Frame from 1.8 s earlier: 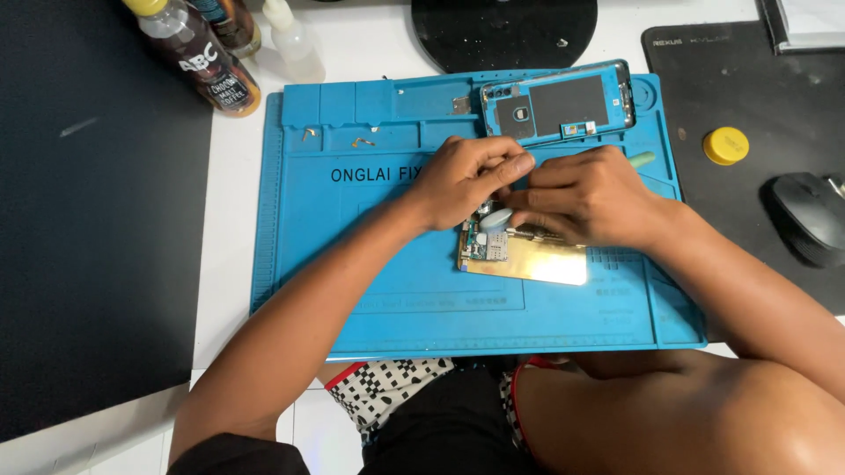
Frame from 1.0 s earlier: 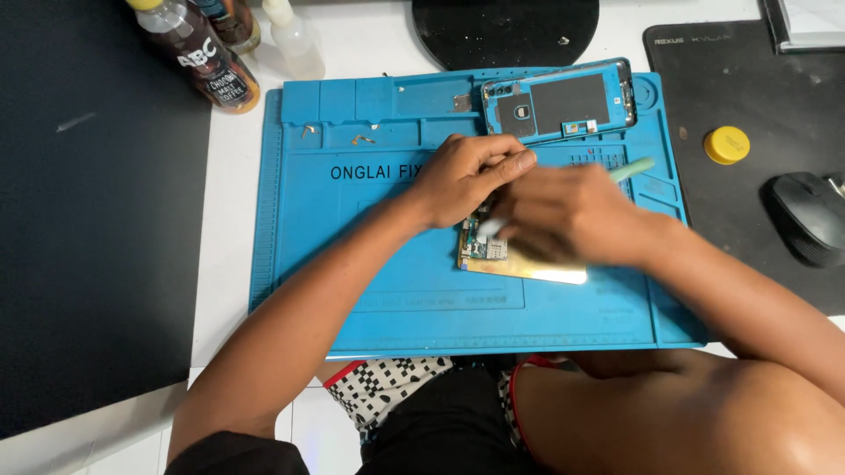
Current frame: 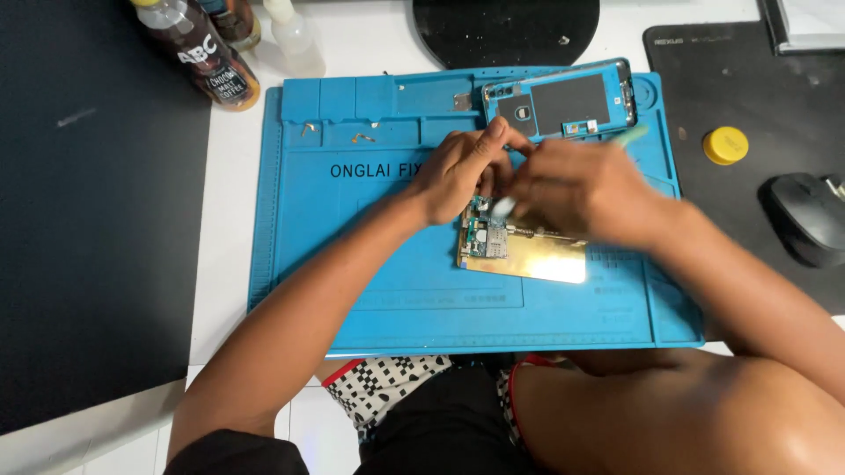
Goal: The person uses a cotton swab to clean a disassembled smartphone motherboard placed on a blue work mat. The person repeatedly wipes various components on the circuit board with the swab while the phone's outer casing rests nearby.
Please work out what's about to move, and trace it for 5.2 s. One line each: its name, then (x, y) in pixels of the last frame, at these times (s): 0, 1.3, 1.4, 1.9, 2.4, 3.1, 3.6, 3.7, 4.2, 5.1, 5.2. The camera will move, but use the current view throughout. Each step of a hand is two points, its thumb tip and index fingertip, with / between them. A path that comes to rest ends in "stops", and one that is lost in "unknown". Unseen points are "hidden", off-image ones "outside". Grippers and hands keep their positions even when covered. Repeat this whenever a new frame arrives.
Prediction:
green-handled cleaning brush with white tip: (570, 170) (592, 176) (585, 189) (555, 208) (574, 208) (545, 212) (564, 204) (572, 192) (568, 198) (576, 199) (562, 211)
left hand: (497, 122)/(539, 157) (501, 128)/(536, 163) (503, 126)/(538, 163) (501, 122)/(533, 158) (497, 119)/(533, 161) (500, 121)/(534, 165) (499, 120)/(534, 166) (500, 122)/(536, 165) (502, 122)/(533, 174) (502, 118)/(529, 167) (500, 118)/(534, 163)
right hand: (507, 206)/(519, 208) (524, 193)/(546, 197) (513, 212)/(532, 215) (494, 227)/(497, 224) (504, 223)/(512, 223) (481, 227)/(487, 221) (497, 216)/(505, 215) (500, 210)/(511, 209) (502, 207)/(511, 204) (500, 207)/(502, 198) (496, 221)/(495, 210)

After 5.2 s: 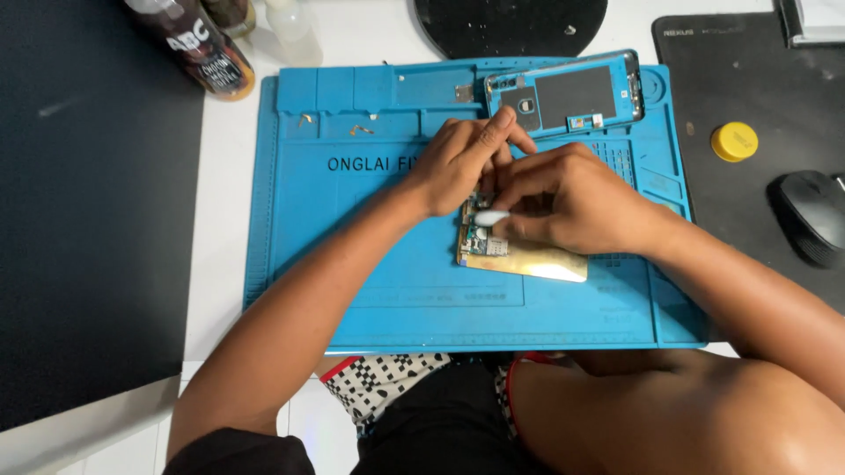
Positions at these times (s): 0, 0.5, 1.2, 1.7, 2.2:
green-handled cleaning brush with white tip: (565, 207) (580, 185) (578, 179) (564, 179) (592, 170)
left hand: (503, 110)/(537, 158) (505, 113)/(538, 163) (507, 108)/(512, 178) (513, 107)/(521, 176) (512, 109)/(526, 179)
right hand: (497, 217)/(496, 206) (498, 204)/(501, 196) (499, 197)/(511, 199) (494, 192)/(507, 205) (516, 187)/(535, 194)

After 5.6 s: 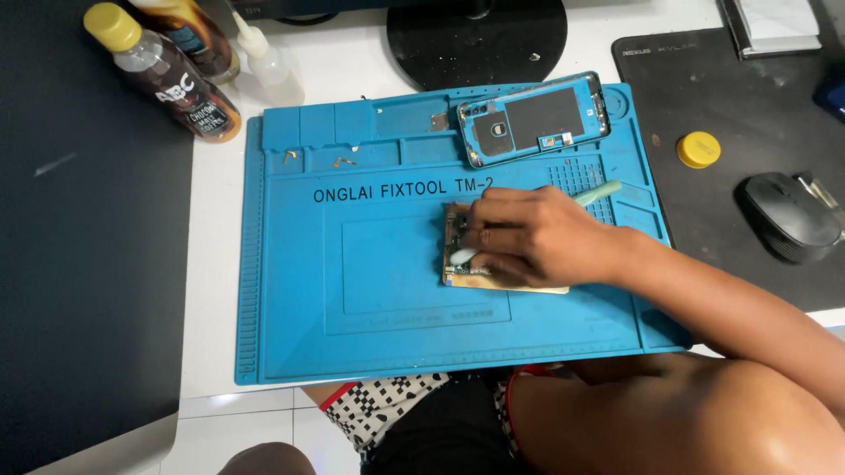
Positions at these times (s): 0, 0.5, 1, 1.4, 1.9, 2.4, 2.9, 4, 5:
green-handled cleaning brush with white tip: (536, 222) (547, 201) (531, 220) (543, 207) (546, 205) (551, 194) (536, 215) (556, 195) (557, 192)
right hand: (467, 257)/(488, 257) (476, 230)/(494, 231) (466, 245)/(472, 241) (477, 230)/(492, 232) (474, 234)/(484, 233) (481, 222)/(497, 224) (470, 239)/(491, 242) (480, 223)/(499, 225) (480, 220)/(497, 221)

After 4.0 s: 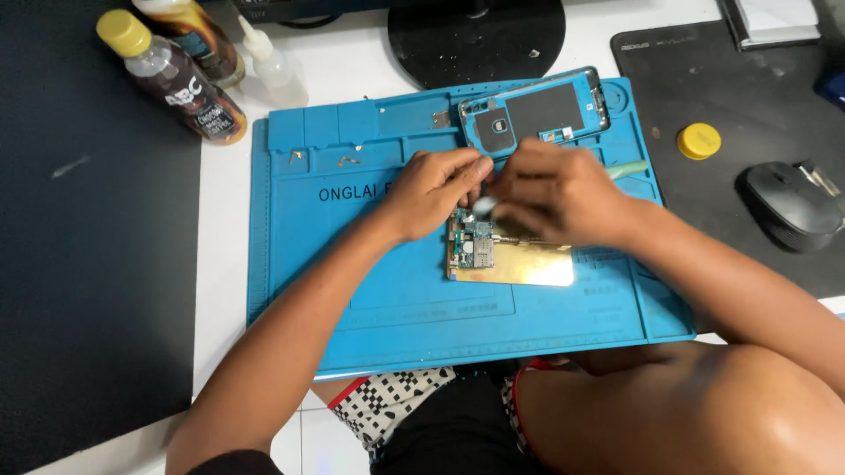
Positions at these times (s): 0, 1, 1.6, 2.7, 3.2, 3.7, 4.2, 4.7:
green-handled cleaning brush with white tip: (561, 186) (563, 183) (558, 183) (556, 178) (535, 210) (551, 189) (580, 167) (581, 165)
left hand: (486, 158)/(478, 197) (453, 196)/(459, 198) (457, 196)/(461, 198) (455, 192)/(472, 206) (456, 190)/(469, 204) (457, 185)/(482, 196) (473, 170)/(493, 179) (483, 180)/(493, 172)
right hand: (486, 215)/(505, 218) (486, 213)/(503, 213) (482, 215)/(497, 214) (488, 219)/(503, 217) (472, 248)/(485, 241) (481, 207)/(481, 207) (512, 173)/(510, 167) (511, 175)/(508, 170)

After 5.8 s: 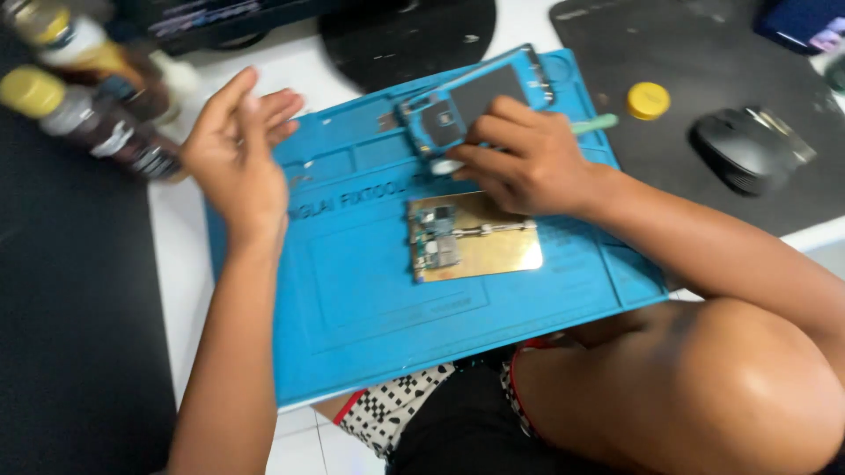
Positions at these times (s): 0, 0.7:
green-handled cleaning brush with white tip: (524, 144) (522, 161)
left hand: (250, 94)/(255, 74) (311, 106)/(284, 84)
right hand: (453, 167)/(454, 149) (463, 209)/(463, 199)

